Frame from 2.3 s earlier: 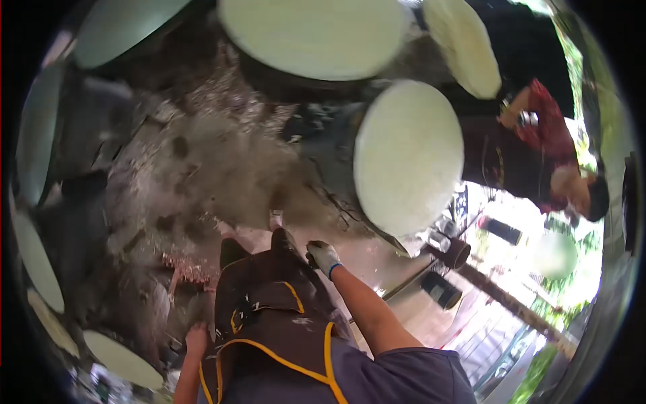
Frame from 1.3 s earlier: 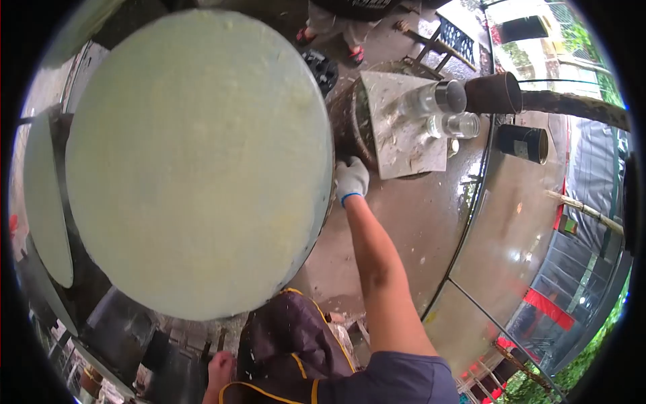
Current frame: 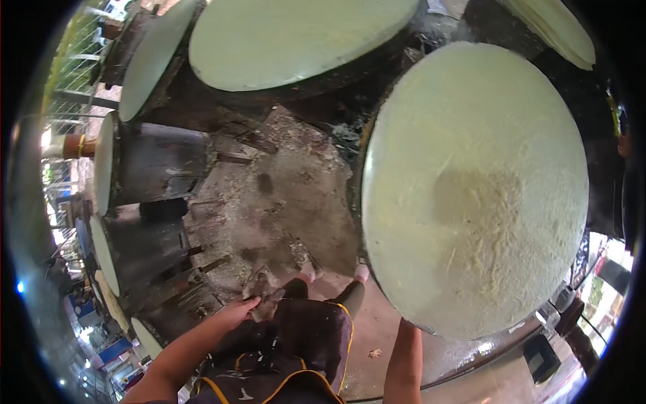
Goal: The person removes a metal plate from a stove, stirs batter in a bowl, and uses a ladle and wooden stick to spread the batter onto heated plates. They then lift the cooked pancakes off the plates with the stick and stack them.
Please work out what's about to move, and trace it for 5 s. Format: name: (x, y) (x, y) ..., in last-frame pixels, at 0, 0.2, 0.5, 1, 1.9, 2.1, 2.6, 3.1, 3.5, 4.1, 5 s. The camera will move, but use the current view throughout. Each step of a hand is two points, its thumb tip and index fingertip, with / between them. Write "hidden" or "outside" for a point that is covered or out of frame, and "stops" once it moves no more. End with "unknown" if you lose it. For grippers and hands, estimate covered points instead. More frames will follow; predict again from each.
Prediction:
long metal tongs: hidden hidden hidden (99, 290) (75, 206) (67, 193) hidden (31, 165) (32, 177) (28, 187) hidden
round metal griddle plate with brown stain: (104, 162) (104, 162) (104, 162) (104, 162) (104, 162) (105, 167) (66, 162) (59, 157) (60, 168) stops
small worn gripping pad: (263, 308) (260, 309) (203, 311) (135, 235) (130, 191) (120, 186) (46, 175) stops
left hand: (257, 299)/(259, 296) (254, 300)/(261, 293) (202, 311)/(206, 301) (131, 238)/(135, 236) (131, 193)/(130, 194) (120, 191)/(119, 191) (44, 181)/(46, 177) stops
right hand: (425, 285)/(428, 285) (415, 297)/(425, 293) (376, 381)/(400, 368) (93, 284)/(89, 259) (67, 199)/(71, 181) (60, 188)/(66, 170) unknown

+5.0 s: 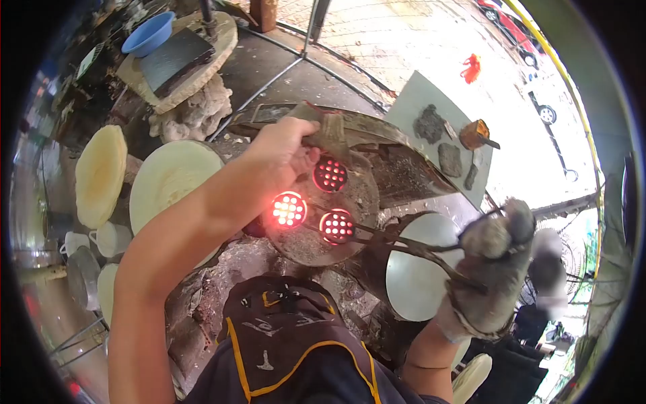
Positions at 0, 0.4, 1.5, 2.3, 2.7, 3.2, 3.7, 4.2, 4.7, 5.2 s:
long metal tongs: (404, 245) (439, 287) (431, 248) (415, 228) (419, 233) (421, 233) (482, 298) (444, 342) (408, 350) (332, 400)
round metal griddle plate with brown stain: (323, 126) (338, 131) (338, 132) (336, 137) (333, 140) (335, 140) (329, 163) (321, 208) (309, 206) (309, 206)
small worn gripping pad: (328, 131) (332, 141) (335, 144) (335, 146) (332, 151) (331, 152) (327, 197) (320, 286) (312, 288) (241, 327)
left hand: (314, 124)/(314, 125) (322, 131)/(328, 129) (322, 138)/(330, 137) (326, 138)/(337, 137) (324, 144)/(335, 145) (321, 146)/(334, 145) (333, 193)/(338, 179) (320, 284)/(322, 280) (313, 294)/(310, 290) (244, 336)/(242, 332)
right hand: (513, 277)/(509, 201) (502, 326)/(506, 265) (470, 233)/(473, 214) (414, 192)/(423, 170) (444, 198)/(452, 181) (439, 188)/(452, 171) (555, 310)/(569, 279) (488, 357)/(495, 328) (472, 336)/(467, 340) (351, 403)/(360, 392)

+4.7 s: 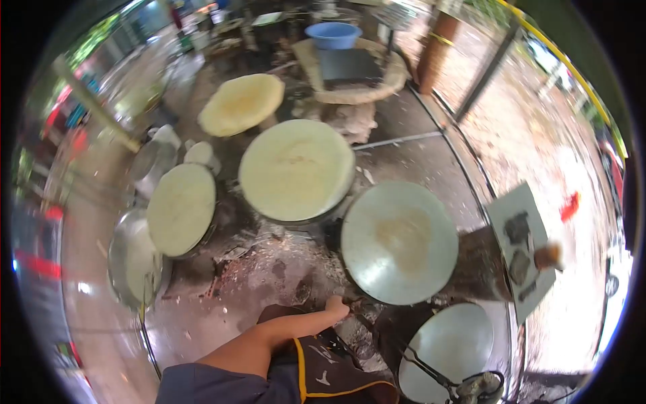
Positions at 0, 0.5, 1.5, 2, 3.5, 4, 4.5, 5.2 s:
long metal tongs: (424, 368) (321, 374) (169, 273) (139, 213) (146, 278) (175, 300) (206, 344) (265, 403)
round metal griddle plate with dark brown center: hidden hidden (168, 214) (142, 180) (173, 209) (184, 213) hidden hidden
large thin pancake with small brown spots: (182, 209) (182, 209) (182, 209) (146, 172) (179, 206) (187, 206) stops
small worn gripping pad: (351, 303) (264, 293) (180, 256) (120, 193) (185, 251) (197, 262) (215, 281) (240, 308)
left hand: (349, 308)/(348, 304) (259, 301)/(259, 297) (182, 254)/(182, 254) (118, 193)/(118, 193) (189, 247)/(187, 249) (202, 257)/(203, 259) (218, 283)/(219, 284) (245, 303)/(240, 303)
right hand: (486, 377)/(479, 382) (350, 377)/(368, 369) (163, 256)/(178, 248) (120, 207)/(131, 166) (130, 278)/(137, 265) (173, 313)/(180, 307) (217, 366)/(229, 363) (263, 403)/outside

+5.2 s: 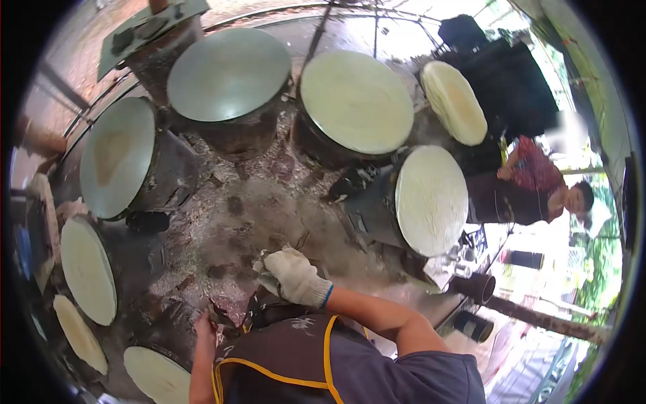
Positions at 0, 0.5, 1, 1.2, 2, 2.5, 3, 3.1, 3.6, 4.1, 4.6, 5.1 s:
small worn gripping pad: (213, 312) (218, 279) (252, 262) (289, 255) (404, 277) (432, 246) hidden hidden hidden hidden hidden hidden
left hand: (205, 308)/(207, 313) (209, 279)/(208, 286) (253, 262)/(249, 260) (283, 261)/(280, 254) (220, 283)/(222, 283) (280, 311)/(279, 311) (286, 339)/(284, 338) (293, 336)/(293, 335) (285, 349)/(282, 346) (240, 361)/(240, 354) (287, 370)/(287, 367) (305, 365)/(305, 361)
right hand: (266, 280)/(264, 270) (344, 266)/(346, 263) (361, 264)/(362, 259) (322, 251)/(317, 250) (399, 282)/(402, 281) (427, 252)/(427, 250) (419, 251)/(420, 248) (408, 259)/(411, 258) (360, 253)/(358, 249) (189, 272)/(184, 264) (120, 369)/(111, 365) (129, 376)/(127, 369)

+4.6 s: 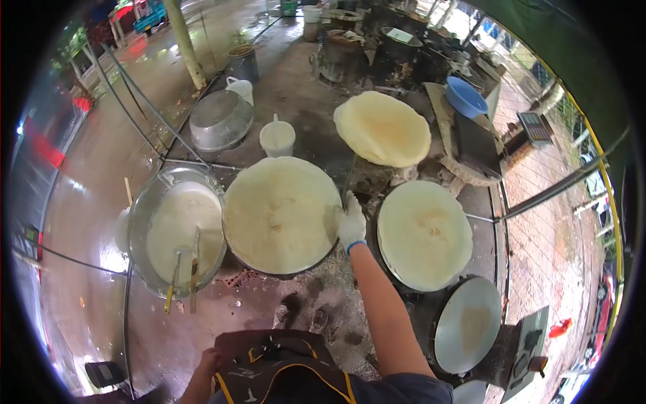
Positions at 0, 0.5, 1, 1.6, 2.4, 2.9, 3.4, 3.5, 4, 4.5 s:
large thin pancake with small brown spots: (283, 215) (280, 214) (272, 199) (420, 236) (438, 194) (410, 84) (381, 133) (391, 127) stops
metal ladle with yellow handle: (174, 279) (174, 279) (174, 279) (174, 279) (174, 279) (174, 279) (174, 279) (174, 279) (174, 279) (164, 264)
flat wooden spreading stick: (194, 271) (194, 271) (194, 271) (194, 271) (194, 271) (194, 271) (194, 271) (194, 271) (194, 271) (201, 257)
left hand: (221, 352)/(221, 348) (210, 352)/(210, 350) (208, 326)/(210, 324) (253, 308)/(253, 305) (228, 312)/(230, 311) (229, 325)/(230, 327) (230, 342)/(230, 339) (228, 335)/(231, 335) (165, 300)/(161, 290) (163, 288)/(159, 277)
right hand: (342, 207)/(352, 193) (321, 188)/(327, 188) (315, 174)/(320, 176) (472, 255)/(479, 258) (481, 190)/(480, 192) (439, 77)/(441, 75) (369, 146)/(372, 144) (363, 149)/(366, 139) (178, 272)/(183, 263) (192, 266)/(199, 260)

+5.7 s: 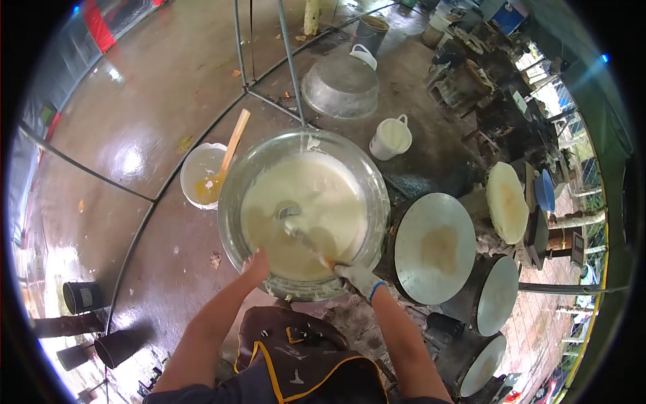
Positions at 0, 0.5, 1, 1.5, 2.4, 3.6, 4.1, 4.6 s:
metal ladle with yellow handle: (275, 232) (304, 179) (391, 296) outside outside outside outside outside
flat wooden spreading stick: (321, 258) (343, 236) (405, 320) outside outside outside outside outside
left hand: (263, 258)/(259, 252) (290, 230)/(280, 246) (369, 328)/(356, 334) outside outside outside (482, 398)/(483, 402) outside
right hand: (338, 268)/(332, 267) (347, 250)/(338, 242) (413, 353)/(410, 337) outside outside outside outside outside

